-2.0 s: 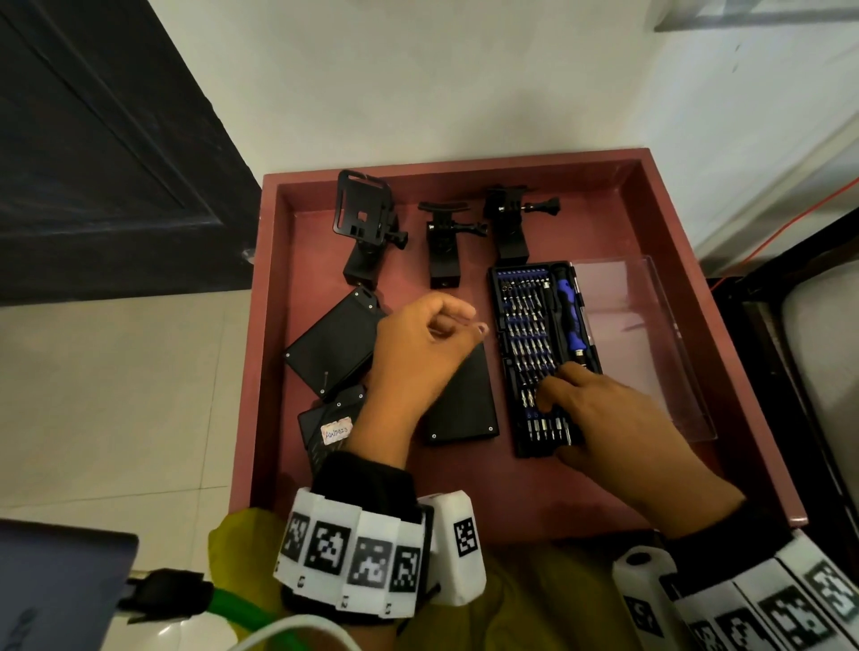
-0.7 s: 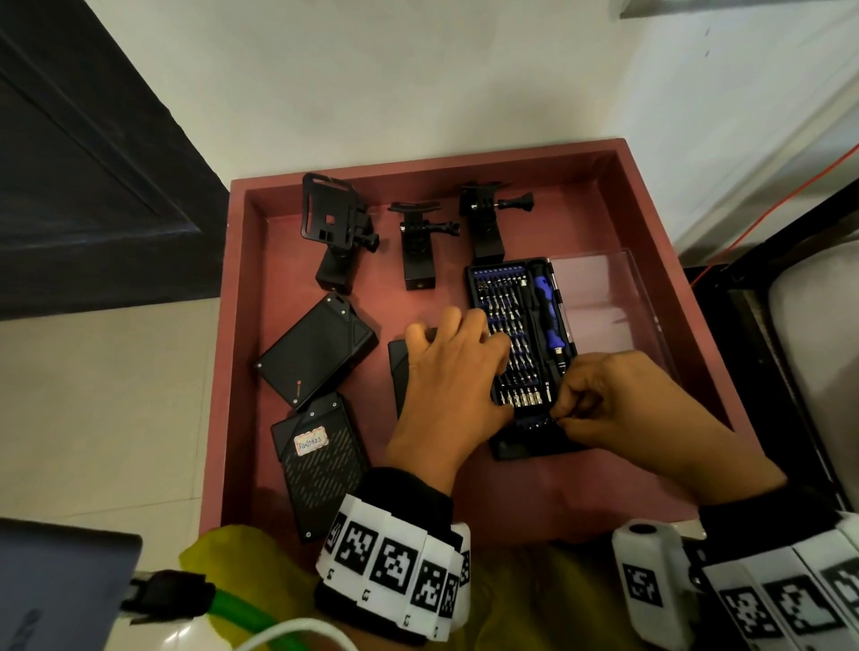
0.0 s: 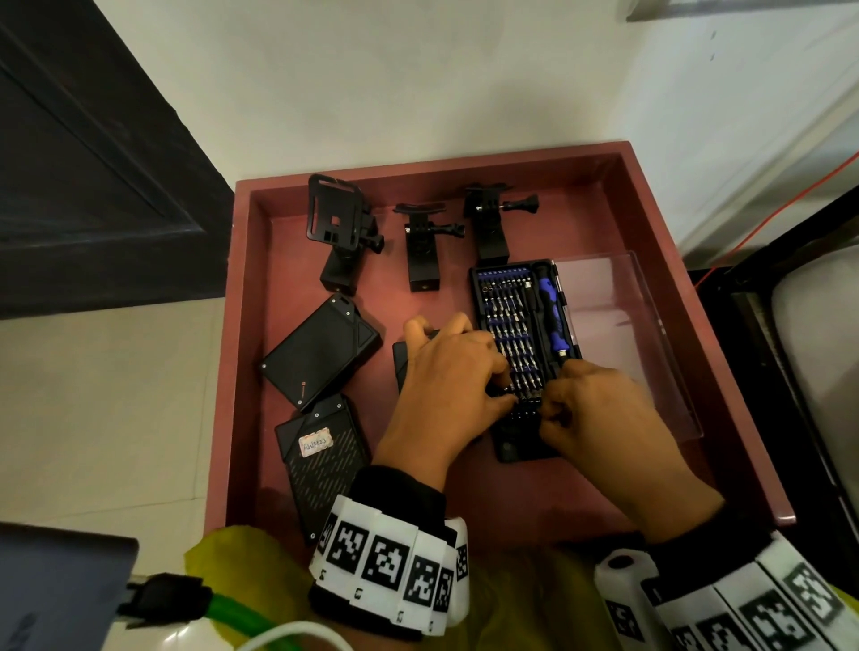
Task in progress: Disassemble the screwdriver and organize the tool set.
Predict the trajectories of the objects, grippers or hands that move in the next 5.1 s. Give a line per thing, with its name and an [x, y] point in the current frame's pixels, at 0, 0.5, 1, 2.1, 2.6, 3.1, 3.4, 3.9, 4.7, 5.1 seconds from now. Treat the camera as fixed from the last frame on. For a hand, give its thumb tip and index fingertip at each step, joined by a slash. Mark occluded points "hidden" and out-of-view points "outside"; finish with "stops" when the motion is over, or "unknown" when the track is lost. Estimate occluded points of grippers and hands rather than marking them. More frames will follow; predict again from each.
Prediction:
black clamp mount with large slotted plate: [344, 234] [344, 234] [344, 234] [344, 234] [336, 225] [356, 250] [412, 303] [372, 281] [382, 284] [391, 281]
left hand: [523, 392]/[505, 380] [527, 413]/[510, 385] [519, 415]/[510, 380] [349, 284]/[349, 277] [298, 287]/[289, 275] [307, 278]/[335, 260] [379, 340]/[399, 301] [362, 308]/[396, 306] [379, 318]/[388, 297] [385, 338]/[368, 277]
right hand: [550, 428]/[554, 431] [543, 419]/[545, 414] [533, 428]/[557, 407] [400, 244]/[413, 223] [338, 198]/[348, 205] [381, 209]/[374, 222] [430, 291]/[409, 268] [436, 293]/[430, 239] [430, 292]/[434, 284] [426, 308]/[423, 272]

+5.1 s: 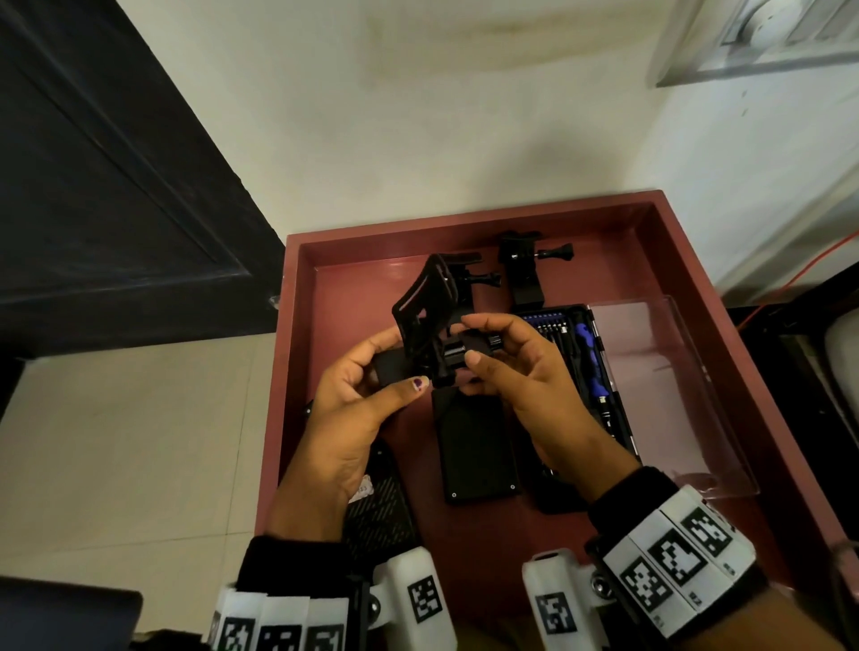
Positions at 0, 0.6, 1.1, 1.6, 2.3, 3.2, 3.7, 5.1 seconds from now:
black clamp mount with large slotted plate: [432, 333] [416, 337] [351, 292] [370, 302] stops
black clamp mount with thumbscrew: [464, 282] [464, 282] [464, 282] [464, 282] [440, 310] [451, 356] [450, 352] [473, 305]
left hand: [427, 389]/[411, 330] [411, 388]/[400, 329] [344, 360]/[287, 305] [352, 365]/[304, 315] [371, 358]/[335, 305] [418, 359]/[423, 341] [406, 352]/[410, 330] [371, 342]/[365, 314]
right hand: [466, 359]/[463, 324] [431, 368]/[428, 328] [372, 306]/[368, 283] [419, 264]/[402, 244] [463, 296]/[446, 263] [478, 336]/[461, 316] [477, 341]/[460, 327] [553, 283]/[548, 226]

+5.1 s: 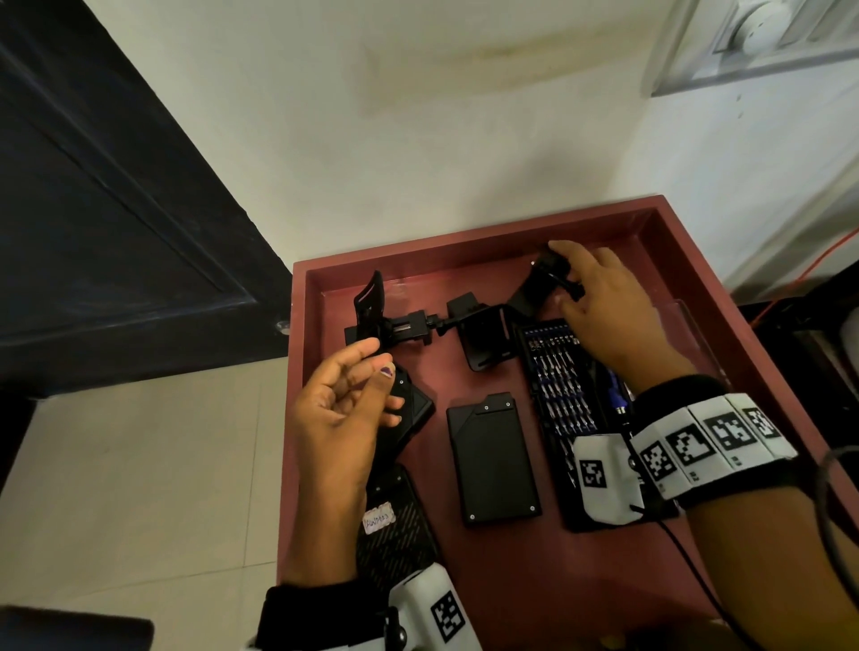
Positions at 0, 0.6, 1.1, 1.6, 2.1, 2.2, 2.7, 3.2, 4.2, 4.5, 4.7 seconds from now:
black clamp mount with thumbscrew: [542, 282] [541, 289] [551, 261] [488, 322] [468, 367] [469, 358] [485, 366] [525, 336] [562, 267] stops
blue and black screwdriver handle: [615, 387] [615, 387] [615, 387] [615, 387] [615, 387] [615, 387] [615, 387] [615, 387] [615, 387] [630, 379] [629, 377]
left hand: [385, 367]/[377, 339] [386, 367]/[382, 340] [405, 366]/[391, 329] [441, 360]/[418, 313] [448, 385]/[455, 365] [444, 380]/[452, 369] [488, 404]/[478, 368] [496, 396]/[462, 331] [555, 440]/[556, 439] [594, 485]/[609, 476] [621, 483]/[626, 460]
right hand: [562, 295]/[553, 238] [562, 289]/[580, 293] [569, 224]/[570, 233] [494, 260]/[494, 304] [496, 295]/[470, 329] [548, 286]/[524, 314] [556, 404]/[545, 333] [550, 360]/[549, 304] [596, 397]/[637, 391] [613, 395]/[637, 387] [604, 384]/[634, 369]

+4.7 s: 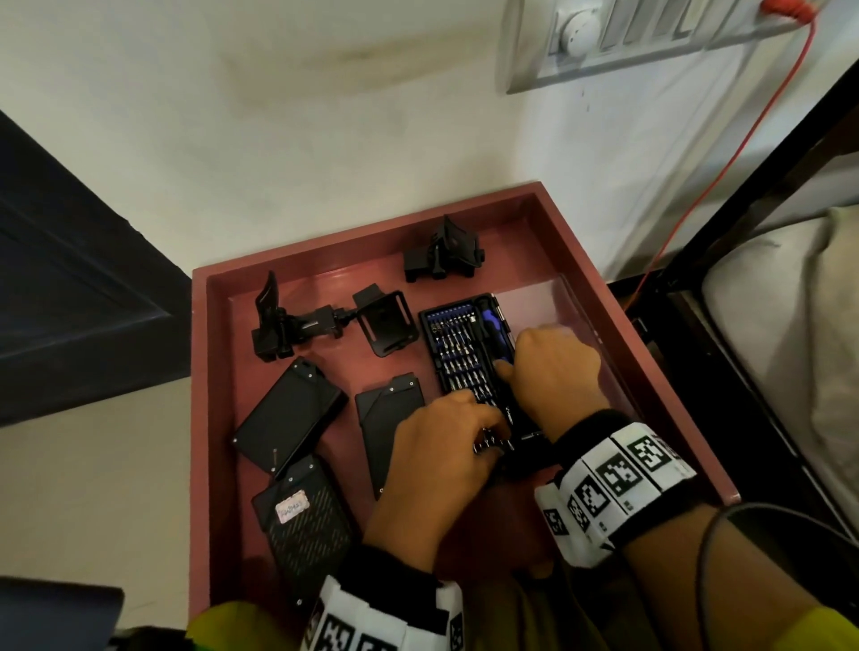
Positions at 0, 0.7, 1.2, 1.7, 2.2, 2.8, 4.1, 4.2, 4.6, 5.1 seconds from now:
blue and black screwdriver handle: [501, 344] [563, 305] [501, 396] [500, 383] [496, 377] [487, 387] [493, 378] [498, 377] [496, 376] [489, 378]
left hand: [507, 438]/[511, 417] [474, 431]/[481, 412] [478, 440]/[466, 418] [476, 463]/[468, 442] [467, 451]/[461, 442] [471, 426]/[464, 428] [472, 439]/[462, 445] [473, 435]/[464, 444] [481, 437]/[474, 436] [475, 435]/[472, 431]
right hand: [496, 354]/[523, 338] [535, 309]/[544, 323] [515, 438]/[512, 408] [510, 435]/[512, 412] [515, 411]/[496, 395] [505, 410]/[479, 386] [516, 420]/[504, 394] [514, 427]/[505, 392] [515, 414]/[506, 380] [498, 423]/[508, 384]

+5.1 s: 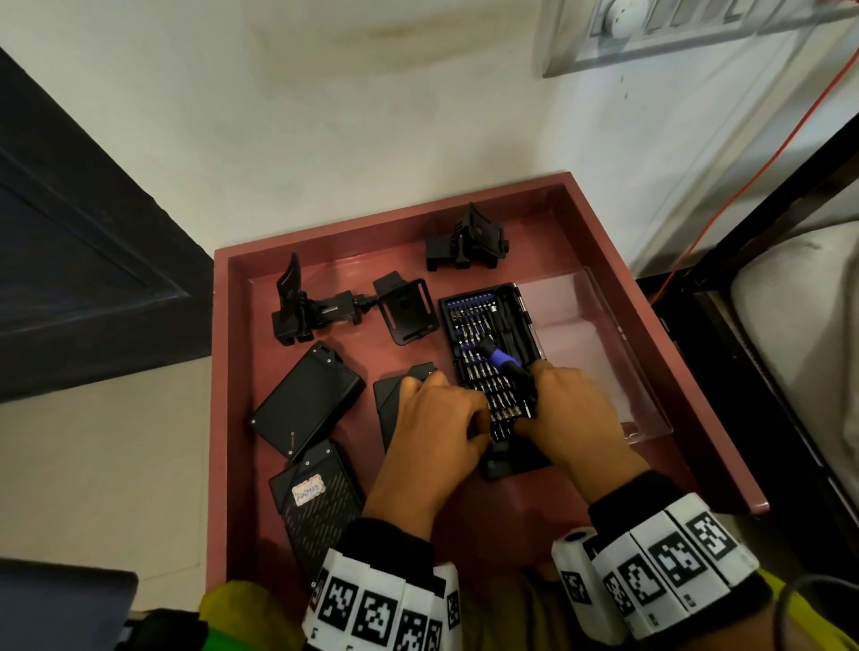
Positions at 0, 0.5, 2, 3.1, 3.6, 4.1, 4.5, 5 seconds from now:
blue and black screwdriver handle: [515, 372] [557, 335] [406, 346] [412, 363] [388, 363] [389, 364] [390, 365] [400, 371]
small silver screwdriver bit: hidden hidden [466, 313] [458, 309] [474, 307] [465, 316] [467, 316] [470, 333]
left hand: [494, 429]/[491, 424] [485, 424]/[485, 421] [426, 343]/[426, 324] [437, 362]/[441, 338] [419, 333]/[432, 324] [422, 335]/[431, 322] [422, 336]/[432, 326] [435, 345]/[440, 335]
right hand: [517, 417]/[529, 379] [531, 386]/[536, 370] [478, 306]/[463, 291] [453, 327]/[443, 345] [474, 313]/[470, 302] [475, 316]/[460, 307] [478, 311]/[466, 304] [473, 325]/[457, 318]

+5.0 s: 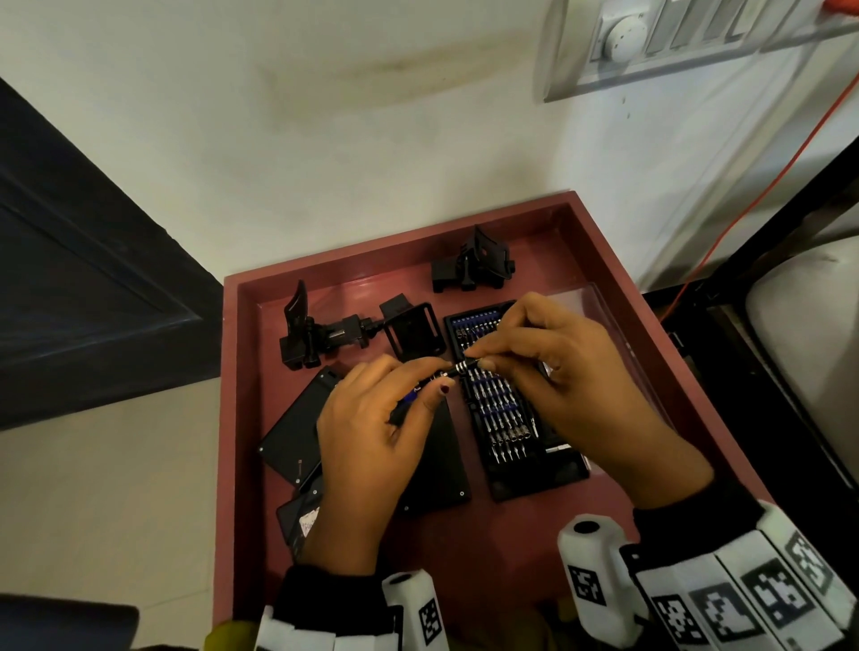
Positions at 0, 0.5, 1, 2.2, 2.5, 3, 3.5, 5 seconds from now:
black clamp mount with large slotted plate: [311, 333] [311, 333] [314, 330] [313, 378] [337, 371] [339, 371] [344, 365] [311, 371]
blue and black screwdriver handle: [405, 400] [407, 379] [564, 329] [546, 302] [558, 311] [535, 343] [521, 349] [475, 359]
small silver screwdriver bit: [475, 361] [478, 307] [472, 299] [401, 370] [393, 341] [373, 355] [377, 360] [338, 362]
left hand: [440, 374]/[446, 362] [429, 364]/[440, 336] [343, 352]/[299, 298] [353, 389]/[349, 403] [378, 386]/[372, 403] [379, 389]/[362, 409] [380, 387]/[358, 393] [304, 339]/[319, 350]
right hand: [478, 354]/[462, 345] [488, 352]/[469, 287] [506, 316]/[494, 304] [511, 321]/[492, 316] [496, 321]/[496, 314] [475, 354]/[471, 334] [467, 359]/[463, 340] [486, 369]/[487, 344]

